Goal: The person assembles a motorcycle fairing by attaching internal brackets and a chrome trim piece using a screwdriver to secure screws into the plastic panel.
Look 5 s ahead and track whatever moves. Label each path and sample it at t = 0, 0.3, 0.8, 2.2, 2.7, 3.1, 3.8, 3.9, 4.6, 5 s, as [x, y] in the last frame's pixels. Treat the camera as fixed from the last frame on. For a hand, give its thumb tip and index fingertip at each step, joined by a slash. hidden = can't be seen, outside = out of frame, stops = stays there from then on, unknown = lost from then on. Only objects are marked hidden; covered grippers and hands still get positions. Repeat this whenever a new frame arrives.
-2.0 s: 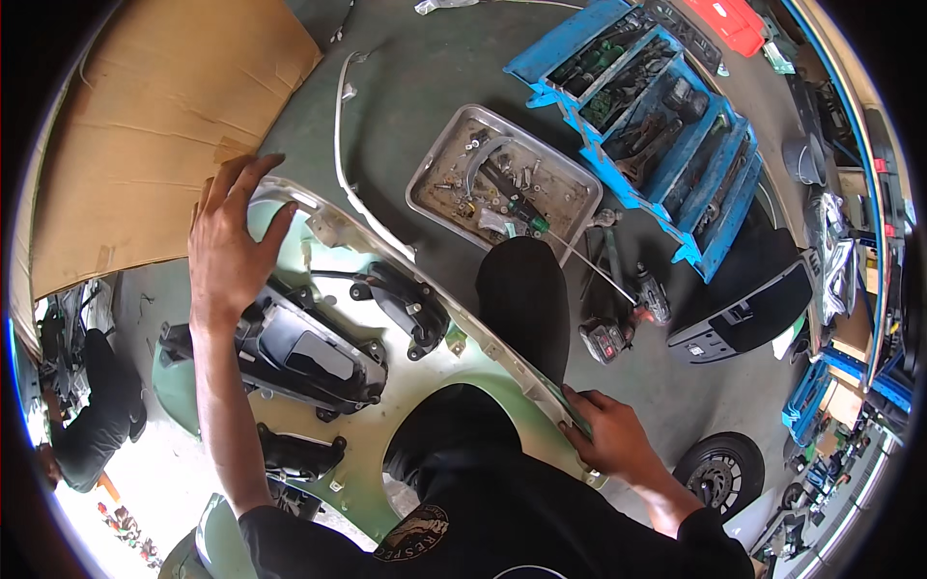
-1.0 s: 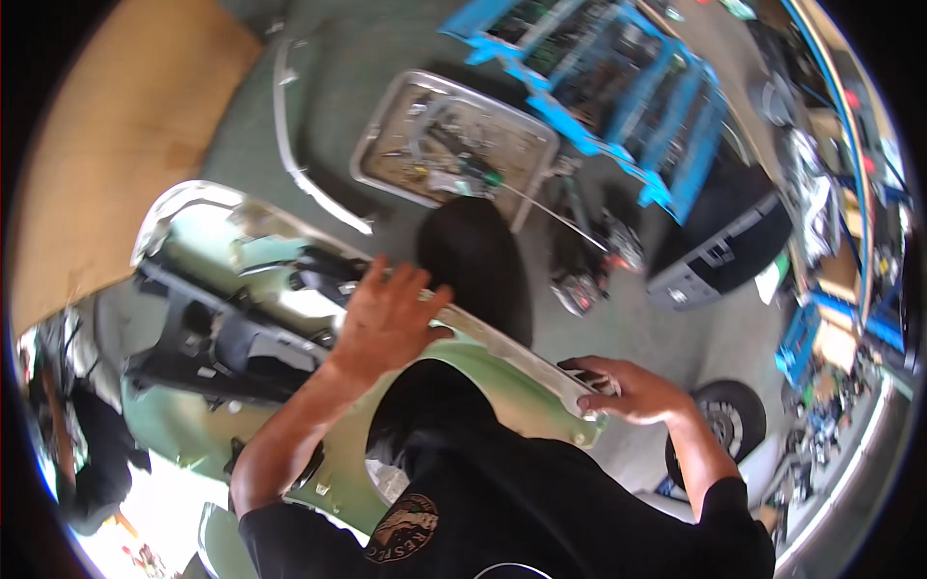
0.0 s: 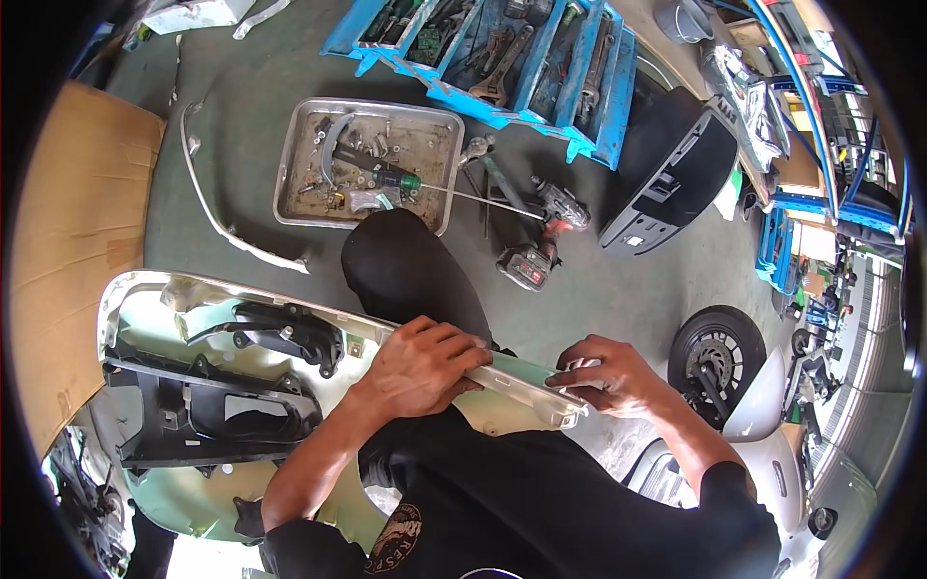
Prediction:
pale green motorcycle fairing: [311, 398] [311, 404] [310, 403] [307, 399] [276, 418] [288, 454] [287, 469] [286, 470] [292, 477] [290, 477]
small white plastic clip: hidden hidden [548, 449] [577, 319] [577, 319] [577, 319] hidden hidden hidden hidden
left hand: [467, 386]/[482, 358] [462, 386]/[477, 362] [459, 395]/[474, 373] [469, 358]/[481, 334] [334, 321]/[328, 320] [326, 351]/[314, 345] [317, 367]/[304, 368] [315, 367]/[304, 368] [313, 369]/[307, 372] [313, 365]/[310, 364]
right hand: [575, 398]/[554, 385] [578, 393]/[563, 388] [574, 429]/[570, 424] [559, 372]/[549, 351] [516, 356]/[528, 350] [429, 154]/[427, 144] [389, 141]/[384, 135] [379, 144]/[375, 141] [361, 143]/[363, 139] [365, 141]/[362, 136]

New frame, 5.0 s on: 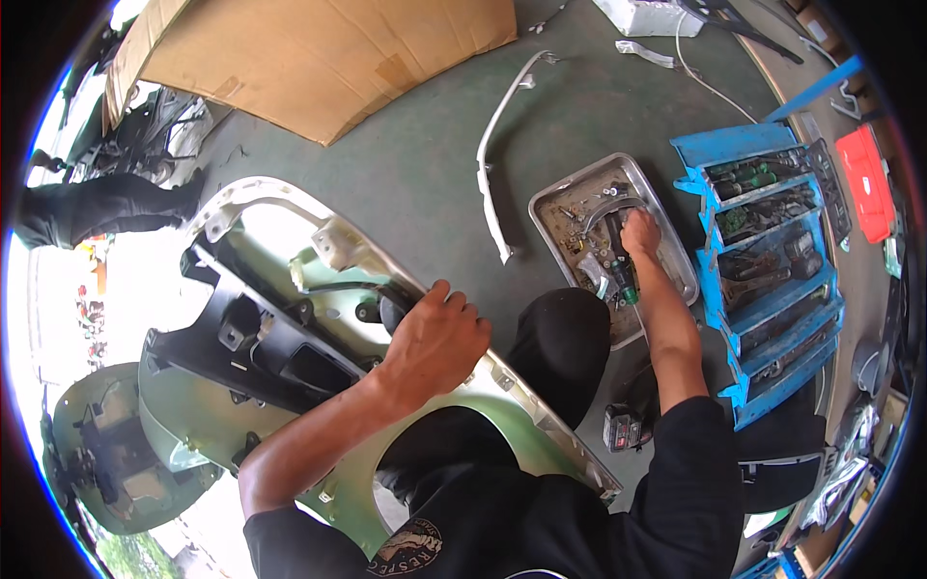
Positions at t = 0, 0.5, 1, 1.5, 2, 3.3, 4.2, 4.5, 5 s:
pale green motorcycle fairing: [345, 376] [369, 317] [386, 325] [384, 329] [369, 333] [371, 351] [387, 332] stops
small metal screw: hidden hidden [571, 389] [546, 382] hidden [672, 267] hidden hidden hidden
left hand: [464, 341]/[462, 337] [508, 319]/[498, 316] [526, 328]/[517, 323] [519, 327]/[511, 325] [484, 339]/[470, 325] [519, 372]/[508, 346] [522, 383]/[510, 339] stops
right hand: [630, 227]/[632, 220] [629, 281]/[630, 275] [588, 388]/[589, 381] [550, 390]/[550, 384] [639, 284]/[643, 270] [656, 262]/[657, 256] [564, 428]/[557, 418] stops

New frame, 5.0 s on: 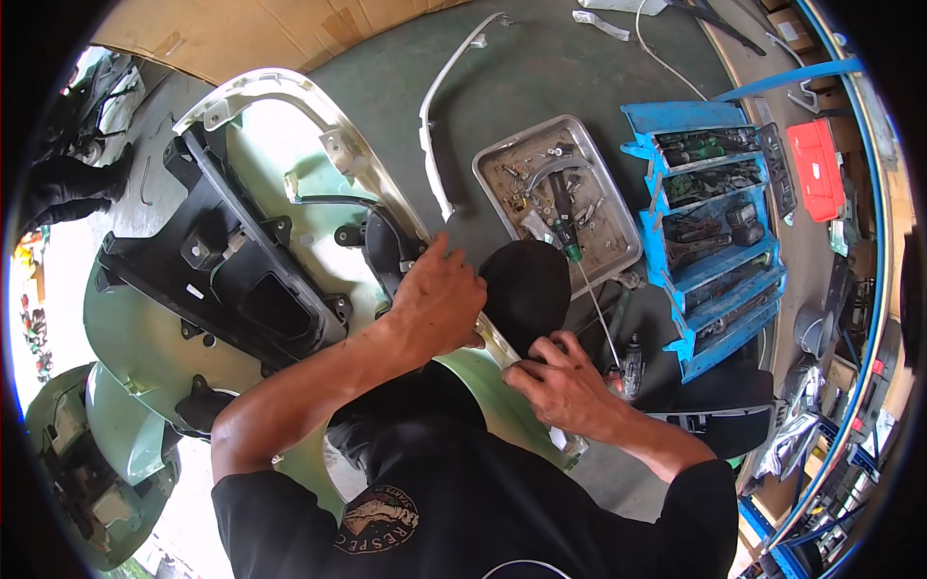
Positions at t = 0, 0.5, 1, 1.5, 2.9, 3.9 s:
pale green motorcycle fairing: [326, 297] [326, 304] [325, 303] [328, 306] [341, 286] [342, 287]
long screwdriver with green and black handle: [572, 250] [572, 250] [572, 250] [572, 250] [597, 206] [769, 388]
left hand: [474, 342]/[458, 295] [474, 346]/[458, 297] [477, 347]/[459, 299] [475, 347]/[460, 297] [483, 344]/[468, 289] [487, 313]/[500, 311]
right hand: [523, 388]/[514, 378] [525, 388]/[522, 386] [528, 393]/[528, 389] [528, 390]/[530, 389] [588, 212]/[611, 165] [763, 366]/[888, 321]

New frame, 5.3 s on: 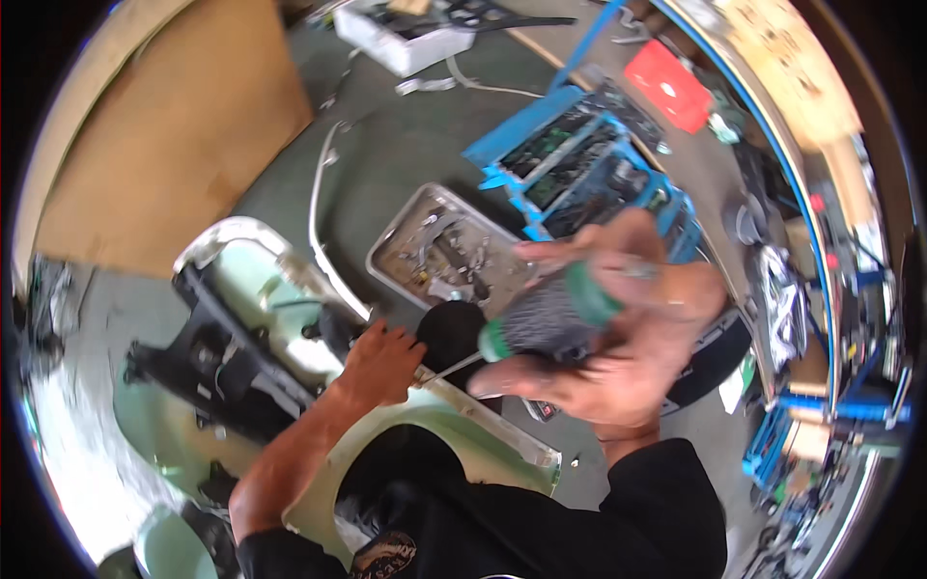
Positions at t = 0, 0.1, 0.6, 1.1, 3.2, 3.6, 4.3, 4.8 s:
long screwdriver with green and black handle: [500, 342] [513, 350] [490, 239] [548, 297] [517, 339] [514, 338] [490, 318] [497, 322]
right hand: [534, 374]/[627, 254] [518, 413]/[584, 280] [436, 214]/[454, 210] [548, 310]/[556, 296] [601, 362]/[621, 298] [646, 371]/[646, 330] [539, 278]/[548, 250] [558, 302]/[570, 259]

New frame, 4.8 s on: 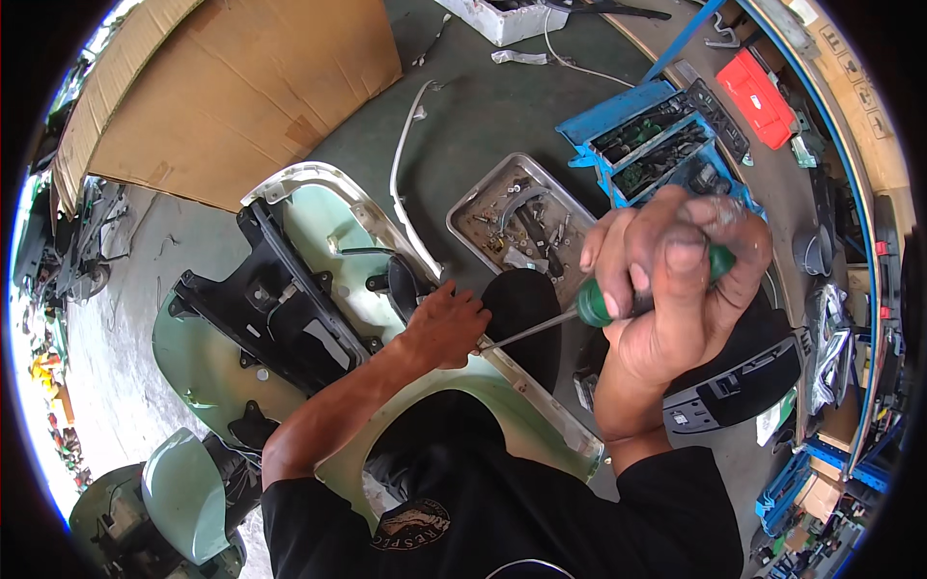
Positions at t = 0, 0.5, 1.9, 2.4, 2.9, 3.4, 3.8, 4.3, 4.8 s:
long screwdriver with green and black handle: [595, 303] [664, 217] [730, 411] [706, 405] [691, 412] [700, 430] [707, 447] [704, 444] [688, 435]
left hand: [468, 352]/[474, 325] [470, 350]/[475, 323] [513, 404]/[522, 397] [514, 403]/[524, 393] [514, 401]/[522, 393] [521, 403]/[525, 391] [514, 405]/[529, 382] stops
right hand: [673, 289]/[692, 247] [790, 156]/[754, 146] [819, 434]/[811, 435] [796, 448]/[792, 436] [782, 491]/[775, 449] [732, 506]/[755, 458] [763, 503]/[790, 430] [766, 493]/[791, 425] [750, 470]/[748, 451]

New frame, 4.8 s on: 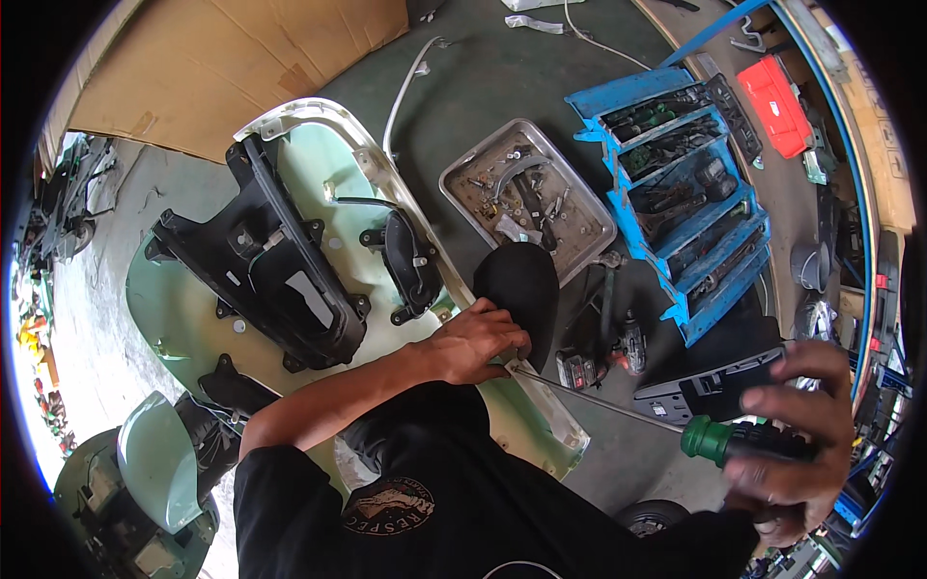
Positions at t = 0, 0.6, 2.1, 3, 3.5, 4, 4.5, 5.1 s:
long screwdriver with green and black handle: [701, 437] [709, 429] [685, 439] [683, 441] [674, 433] [681, 409] [689, 393] [685, 411]
right hand: [758, 484]/[758, 463] [823, 480]/[809, 474] [789, 501]/[783, 473] [794, 508]/[785, 506] [790, 510]/[786, 506] [786, 491]/[784, 459] [814, 419]/[811, 407] [808, 437]/[821, 416]

